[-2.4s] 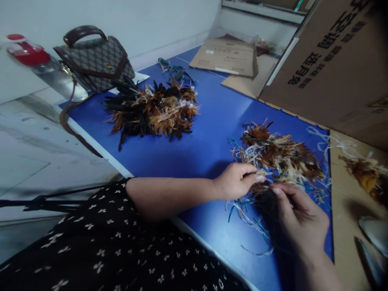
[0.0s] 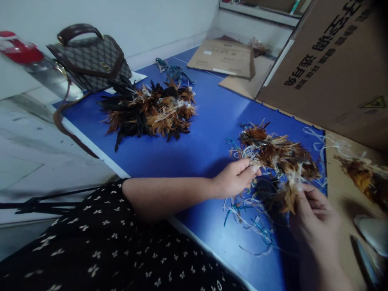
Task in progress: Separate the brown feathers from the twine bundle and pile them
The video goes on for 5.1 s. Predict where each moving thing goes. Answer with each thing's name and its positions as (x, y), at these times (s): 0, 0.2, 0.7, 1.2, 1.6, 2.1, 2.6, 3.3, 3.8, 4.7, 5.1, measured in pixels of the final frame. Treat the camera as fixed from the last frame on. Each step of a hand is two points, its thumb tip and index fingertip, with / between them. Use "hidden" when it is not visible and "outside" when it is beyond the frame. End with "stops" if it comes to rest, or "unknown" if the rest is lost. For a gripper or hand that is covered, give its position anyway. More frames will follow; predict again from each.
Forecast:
small bunch of loose brown feathers: (253, 167) (254, 173) (251, 169) (252, 175) (249, 165) (256, 181) (257, 193) (254, 182) (252, 174) (248, 165) (252, 165)
bundle of brown feathers strung on twine: (279, 158) (278, 158) (278, 159) (277, 159) (279, 160) (280, 157) (280, 157) (278, 155) (282, 152) (271, 151) (271, 151)
left hand: (261, 168)/(256, 176) (272, 185)/(261, 180) (269, 175)/(257, 174) (276, 189)/(261, 181) (265, 167)/(257, 170) (268, 178)/(260, 185) (276, 196)/(261, 202) (271, 181)/(256, 189) (265, 167)/(256, 177) (251, 164)/(250, 170) (258, 165)/(253, 174)
right hand: (295, 186)/(288, 186) (276, 185)/(273, 185) (284, 183)/(285, 181) (264, 190)/(263, 189) (266, 188)/(265, 191) (272, 189)/(270, 180) (269, 191)/(263, 188) (304, 158)/(304, 158) (323, 150)/(326, 152) (255, 173)/(253, 172) (263, 169)/(261, 167)

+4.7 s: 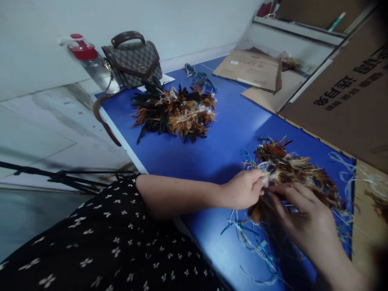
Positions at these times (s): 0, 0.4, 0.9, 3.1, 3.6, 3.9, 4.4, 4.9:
small bunch of loose brown feathers: (262, 183) (266, 183) (256, 174) hidden (254, 169) (255, 170) (261, 199) (258, 180)
left hand: (266, 182)/(264, 188) (273, 185)/(266, 193) (260, 167)/(260, 176) unknown
right hand: (269, 193)/(266, 191) (279, 190)/(276, 187) (285, 183)/(281, 178) (293, 180)/(290, 179) unknown

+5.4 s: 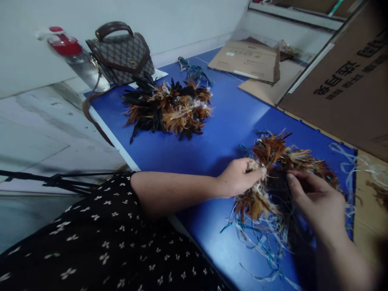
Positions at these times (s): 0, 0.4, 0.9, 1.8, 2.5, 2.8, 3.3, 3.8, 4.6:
small bunch of loose brown feathers: (253, 168) (246, 161) (251, 164) (248, 162) (248, 165) (247, 165) (245, 156) (263, 179) (266, 185)
left hand: (271, 171)/(257, 175) (263, 162)/(256, 163) (266, 164)/(263, 169) (266, 158)/(267, 167) (256, 147)/(254, 162) (255, 147)/(254, 162) (252, 148)/(254, 159) (275, 184)/(267, 186) (293, 199)/(269, 204)
right hand: (286, 176)/(285, 174) (280, 179)/(281, 181) (306, 172)/(306, 175) (273, 188)/(275, 188) (281, 180)/(282, 174) (277, 186)/(273, 184) (278, 188)/(280, 193) (274, 185)/(275, 184) (275, 188)/(273, 184)

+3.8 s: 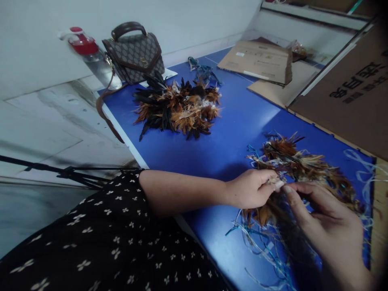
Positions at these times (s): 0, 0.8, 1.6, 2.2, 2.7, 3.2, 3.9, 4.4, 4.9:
small bunch of loose brown feathers: (273, 184) (276, 190) (268, 198) (276, 192) (270, 189) (277, 196) (274, 190) (269, 187) (267, 184)
bundle of brown feathers strung on twine: (301, 168) (301, 168) (301, 168) (301, 168) (301, 168) (306, 172) (321, 181) (317, 191) (318, 192)
left hand: (286, 190)/(277, 192) (306, 208)/(279, 210) (281, 209)/(264, 203) (297, 190)/(280, 199) (295, 185)/(277, 195) (300, 201)/(287, 203) (295, 191)/(281, 195) (290, 183)/(275, 187) (291, 175)/(275, 181)
right hand: (285, 191)/(285, 189) (285, 194)/(284, 190) (278, 197)/(271, 189) (290, 192)/(284, 183) (285, 196)/(279, 178) (323, 197)/(325, 195) (381, 208)/outside (371, 224)/(371, 214) unknown

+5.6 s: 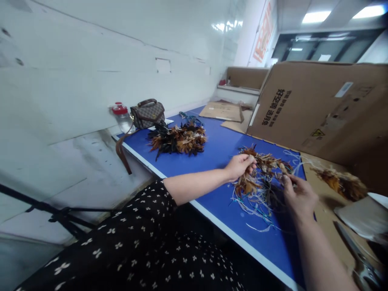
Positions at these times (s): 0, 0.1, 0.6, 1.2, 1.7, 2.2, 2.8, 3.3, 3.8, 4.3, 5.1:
small bunch of loose brown feathers: (250, 167) (253, 170) (256, 174) (252, 174) (248, 166) (243, 162) (255, 181) (256, 185) (255, 187) (256, 181) (254, 181)
left hand: (259, 155)/(254, 163) (264, 158)/(259, 166) (268, 163)/(261, 172) (261, 161)/(257, 169) (246, 156)/(247, 159) (239, 154)/(246, 154) (272, 179)/(262, 184) (272, 185)/(263, 191) (271, 187)/(261, 190) (270, 179)/(260, 182) (269, 180)/(257, 183)
right hand: (284, 177)/(283, 175) (278, 176)/(279, 174) (264, 180)/(263, 176) (259, 182)/(257, 181) (272, 180)/(271, 179) (272, 181)/(271, 180) (267, 183)/(266, 171) (265, 186)/(259, 174) (263, 187)/(258, 181) (263, 186)/(260, 170) (261, 184)/(257, 173)

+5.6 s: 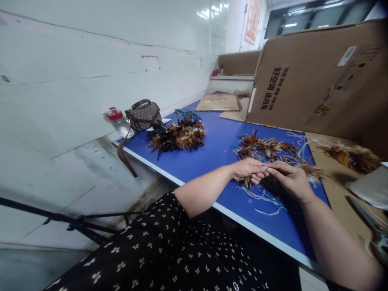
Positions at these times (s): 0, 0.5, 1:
left hand: (275, 170)/(266, 175) (277, 173)/(269, 176) (267, 164)/(266, 169)
right hand: (267, 169)/(264, 168) (267, 166)/(267, 170) (273, 165)/(270, 156)

